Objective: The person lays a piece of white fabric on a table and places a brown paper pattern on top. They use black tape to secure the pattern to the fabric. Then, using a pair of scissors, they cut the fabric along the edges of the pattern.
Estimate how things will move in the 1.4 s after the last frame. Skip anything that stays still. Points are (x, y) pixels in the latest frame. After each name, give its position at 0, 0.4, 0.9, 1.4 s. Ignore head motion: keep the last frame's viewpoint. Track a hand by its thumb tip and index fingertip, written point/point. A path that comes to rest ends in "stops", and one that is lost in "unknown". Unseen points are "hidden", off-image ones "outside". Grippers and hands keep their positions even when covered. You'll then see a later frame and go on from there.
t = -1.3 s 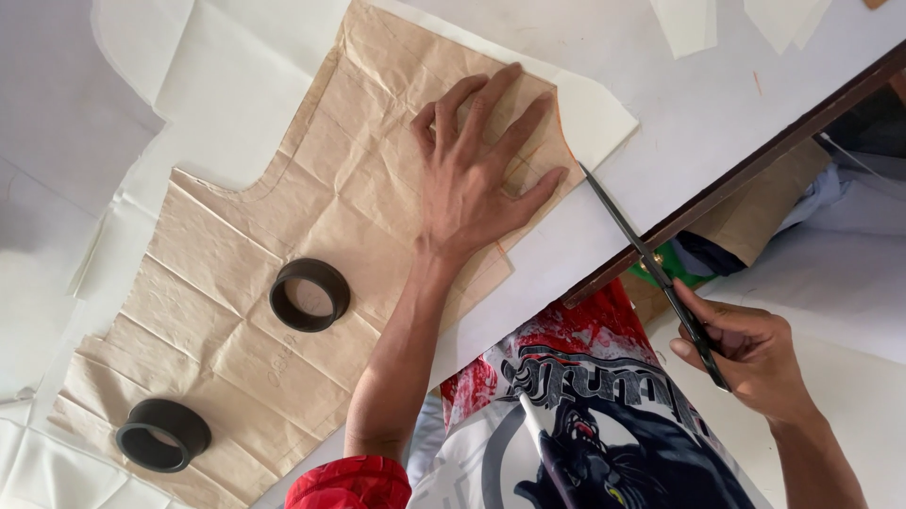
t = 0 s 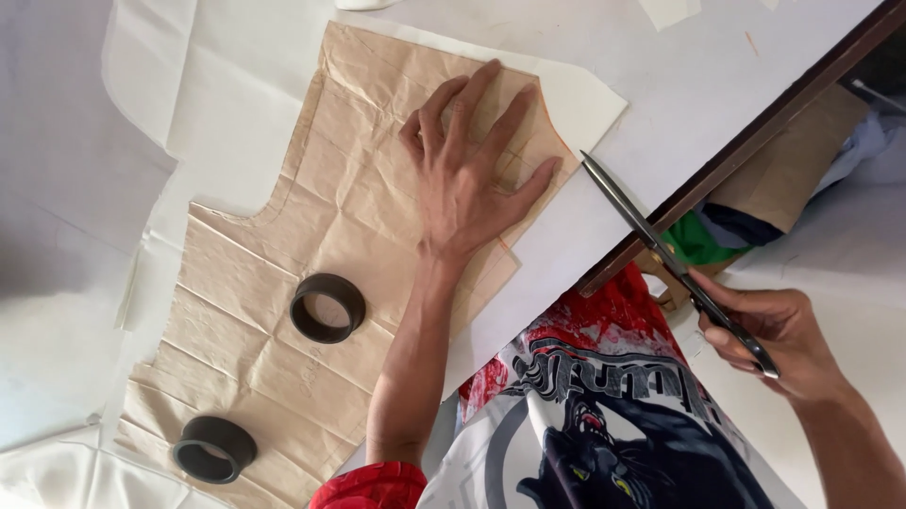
black tailor scissors: (674, 263) (658, 256) (652, 254) (635, 247)
right hand: (709, 344)/(693, 276) (683, 332)/(683, 266) (676, 332)/(678, 265) (656, 330)/(663, 262)

